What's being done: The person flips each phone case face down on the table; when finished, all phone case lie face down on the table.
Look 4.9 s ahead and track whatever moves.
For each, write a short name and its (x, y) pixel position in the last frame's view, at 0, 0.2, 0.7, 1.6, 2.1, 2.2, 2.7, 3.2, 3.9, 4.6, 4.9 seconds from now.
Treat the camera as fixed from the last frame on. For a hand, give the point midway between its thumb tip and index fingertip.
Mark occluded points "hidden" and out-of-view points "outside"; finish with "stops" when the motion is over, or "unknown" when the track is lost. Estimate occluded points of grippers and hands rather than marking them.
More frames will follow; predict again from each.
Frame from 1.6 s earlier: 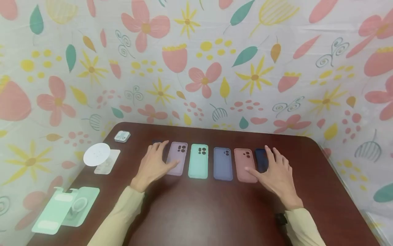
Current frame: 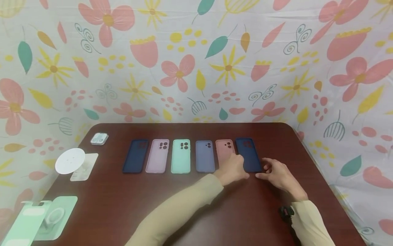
left hand: (251, 173) (252, 172) (252, 172) (262, 166) (262, 164) (262, 164) (257, 157) (252, 160) (252, 166) (252, 166) (242, 166)
right hand: (266, 167) (266, 167) (267, 167) (270, 162) (266, 161) (264, 161) (258, 166) (263, 167) (267, 167) (267, 165) (257, 164)

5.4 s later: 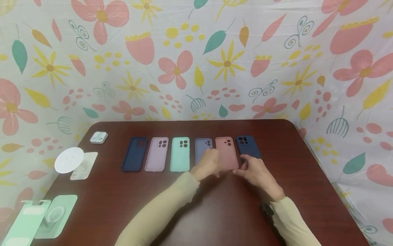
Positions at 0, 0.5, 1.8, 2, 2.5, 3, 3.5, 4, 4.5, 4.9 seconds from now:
left hand: (230, 168) (230, 168) (240, 163) (241, 162) (241, 162) (235, 157) (230, 156) (228, 158) (229, 162) (230, 166)
right hand: (244, 164) (240, 167) (245, 163) (245, 162) (243, 159) (235, 165) (236, 167) (240, 166) (243, 166) (244, 166)

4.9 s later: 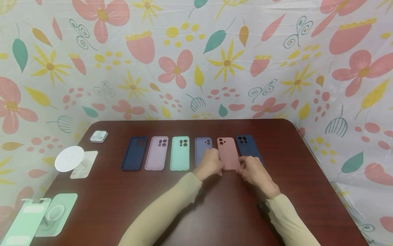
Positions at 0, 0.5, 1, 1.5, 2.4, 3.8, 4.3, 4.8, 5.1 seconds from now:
left hand: (229, 165) (229, 165) (212, 155) (204, 161) (203, 165) (216, 157) (215, 159) (208, 152) (206, 153)
right hand: (244, 165) (244, 162) (228, 161) (219, 163) (217, 167) (218, 159) (215, 163) (211, 166) (213, 166)

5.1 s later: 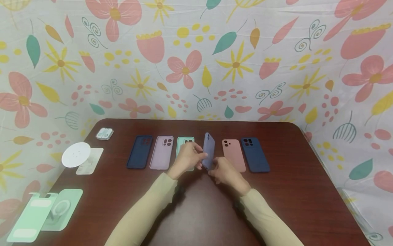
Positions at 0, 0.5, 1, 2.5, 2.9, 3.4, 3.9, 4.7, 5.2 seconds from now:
left hand: (212, 154) (209, 156) (210, 162) (202, 155) (187, 161) (186, 165) (186, 165) (193, 165) (196, 160)
right hand: (218, 167) (221, 168) (224, 169) (212, 164) (200, 167) (194, 171) (196, 168) (198, 163) (197, 160)

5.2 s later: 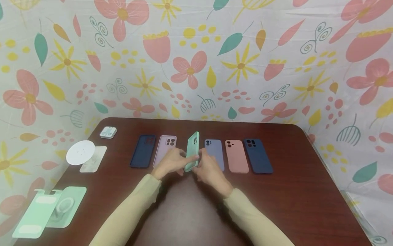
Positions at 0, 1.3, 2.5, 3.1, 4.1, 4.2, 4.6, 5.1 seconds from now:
left hand: (200, 160) (189, 154) (189, 161) (176, 156) (164, 159) (165, 159) (167, 160) (170, 156)
right hand: (201, 160) (196, 168) (202, 170) (196, 162) (175, 169) (177, 168) (179, 167) (177, 163)

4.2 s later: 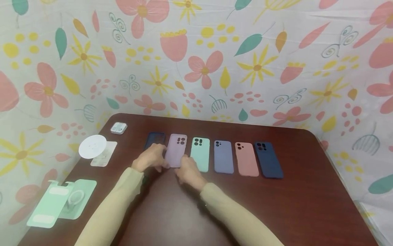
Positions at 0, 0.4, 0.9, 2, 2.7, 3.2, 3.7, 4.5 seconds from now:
left hand: (174, 158) (177, 159) (180, 156) (182, 154) (175, 151) (170, 152) (171, 155) (171, 158)

